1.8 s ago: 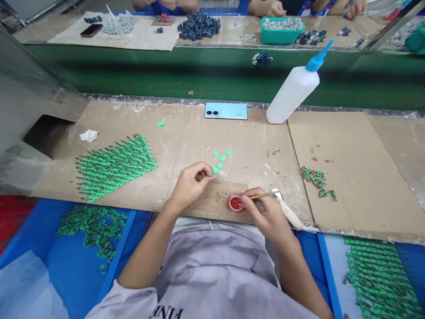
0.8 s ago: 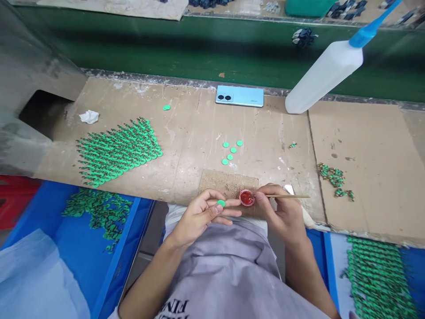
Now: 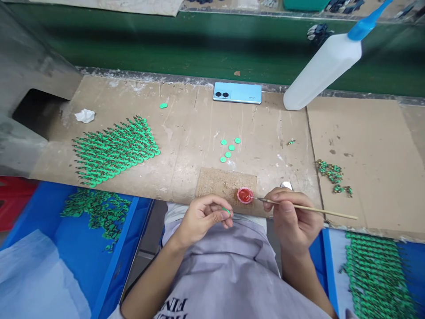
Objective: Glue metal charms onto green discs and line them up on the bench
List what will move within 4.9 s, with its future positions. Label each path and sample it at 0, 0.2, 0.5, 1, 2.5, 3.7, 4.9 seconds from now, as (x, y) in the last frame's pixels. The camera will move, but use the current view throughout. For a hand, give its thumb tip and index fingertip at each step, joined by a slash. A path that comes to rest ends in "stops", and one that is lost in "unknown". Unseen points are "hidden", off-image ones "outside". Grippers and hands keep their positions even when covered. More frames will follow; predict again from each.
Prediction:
thin wooden glue brush: (304, 208) (304, 207) (301, 222) hidden (300, 251) (271, 192) hidden
green disc: (226, 211) (229, 207) (227, 204) (236, 215) (239, 219) (231, 207) (236, 216)
left hand: (233, 212)/(230, 211) (232, 207)/(230, 202) (233, 207)/(230, 201) (240, 220)/(244, 210) (243, 226)/(247, 213) (233, 211)/(234, 203) (239, 221)/(241, 210)
right hand: (281, 202)/(272, 201) (280, 201)/(272, 200) (266, 214)/(263, 210) unknown

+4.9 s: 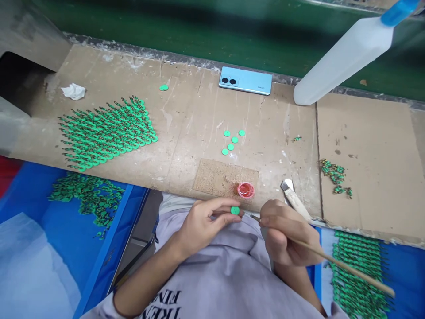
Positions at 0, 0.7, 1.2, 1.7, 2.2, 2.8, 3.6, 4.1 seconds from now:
thin wooden glue brush: hidden (302, 261) (279, 260) (387, 205) (375, 216) (277, 223) (275, 233) (275, 235)
green disc: (235, 211) (237, 215) (230, 208) (230, 208) (236, 212) (240, 222) (238, 239) (240, 243)
small green and gold metal charm: hidden hidden hidden hidden (341, 191) (246, 218) (242, 233) (242, 236)
left hand: (237, 216)/(241, 205) (238, 220)/(243, 208) (230, 212)/(240, 206) (231, 211)/(234, 203) (239, 218)/(242, 207) (250, 234)/(246, 221) (246, 244)/(238, 239) (252, 253)/(234, 244)

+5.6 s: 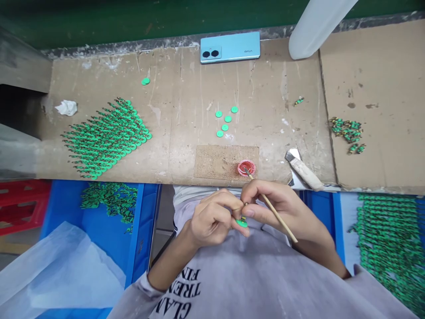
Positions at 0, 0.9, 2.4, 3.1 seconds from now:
green disc: (242, 223) (242, 220) (243, 214) (243, 218)
left hand: (248, 224)/(229, 233) (244, 217)/(226, 228) (256, 225)/(227, 217) (251, 219)/(220, 218)
right hand: (238, 209)/(246, 212) (236, 208)/(248, 211) (236, 201)/(249, 206) (237, 201)/(249, 207)

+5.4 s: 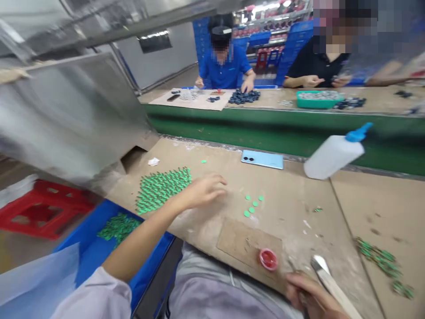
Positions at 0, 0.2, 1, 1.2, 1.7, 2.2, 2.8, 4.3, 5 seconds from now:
thin wooden glue brush: hidden outside (387, 308) (406, 267) (414, 265) (337, 261) (322, 259) (294, 258) (323, 277)
green disc: hidden hidden hidden hidden (244, 227) (245, 245) (248, 247) (250, 257) (255, 265)
left hand: (224, 191)/(227, 186) (256, 217)/(262, 199) (260, 207)/(264, 211) (260, 205)/(267, 209) (248, 227)/(247, 222) (251, 247)/(251, 242) (251, 243)/(256, 256) (257, 266)/(256, 255) (260, 272)/(260, 262)

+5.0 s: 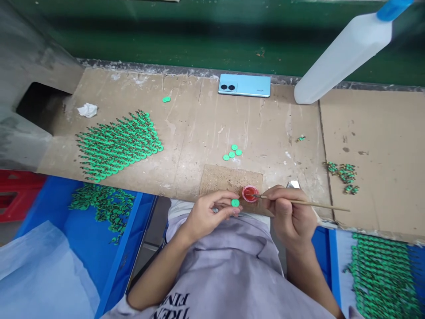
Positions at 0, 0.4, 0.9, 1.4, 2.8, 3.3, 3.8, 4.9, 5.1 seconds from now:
thin wooden glue brush: (302, 203) (290, 212) (287, 211) (286, 214) (282, 213) (275, 212) (329, 204) (307, 208) (325, 211)
green disc: (235, 203) (236, 204) (236, 205) (236, 206) (237, 210) (237, 213) (236, 210) (240, 210) (243, 212)
small green and gold metal charm: hidden hidden hidden hidden hidden hidden (309, 212) (294, 200) (292, 199)
left hand: (240, 209)/(239, 199) (240, 210)/(241, 200) (241, 211)/(242, 200) (239, 212)/(243, 202) (242, 217)/(242, 208) (235, 212)/(243, 213) (244, 216)/(241, 210) (247, 217)/(246, 206) (249, 221)/(249, 208)
right hand: (278, 199)/(268, 200) (263, 209)/(255, 211) (260, 210)/(252, 212) (256, 211)/(249, 214) (259, 214)/(252, 214) (251, 215)/(248, 221) (327, 192)/(305, 201) (292, 196)/(281, 185) (287, 202)/(289, 192)

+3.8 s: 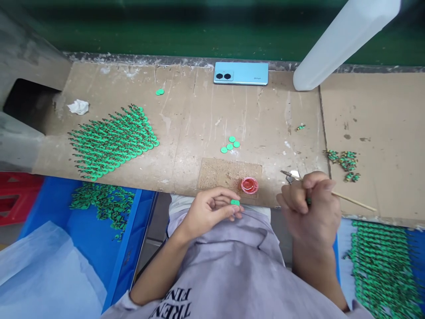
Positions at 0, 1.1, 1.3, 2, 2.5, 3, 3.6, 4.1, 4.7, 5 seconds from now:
thin wooden glue brush: (329, 191) (307, 197) (325, 199) (308, 221) (299, 221) (292, 220) (290, 221) (294, 222) stops
green disc: (235, 203) (238, 202) (242, 204) (248, 210) (248, 217) (248, 218) (249, 229) (253, 230) (256, 237) (254, 237)
small green and gold metal charm: (309, 201) (293, 190) (291, 188) (271, 212) (262, 215) (255, 215) (254, 224) (257, 224) (257, 230) (256, 232)
left hand: (243, 208)/(240, 203) (246, 209)/(244, 198) (248, 213)/(247, 200) (253, 217)/(254, 204) (256, 228)/(258, 213) (258, 230)/(258, 215) (256, 232)/(249, 229) (255, 231)/(253, 232) (253, 234)/(253, 242) (250, 233)/(247, 242)
right hand: (327, 179)/(304, 190) (291, 185)/(280, 175) (286, 192)/(288, 182) (270, 211)/(272, 212) (264, 218)/(261, 213) (258, 218)/(258, 215) (259, 221)/(257, 223) (262, 219)/(260, 225) (260, 227)/(262, 234) (256, 227)/(263, 231)

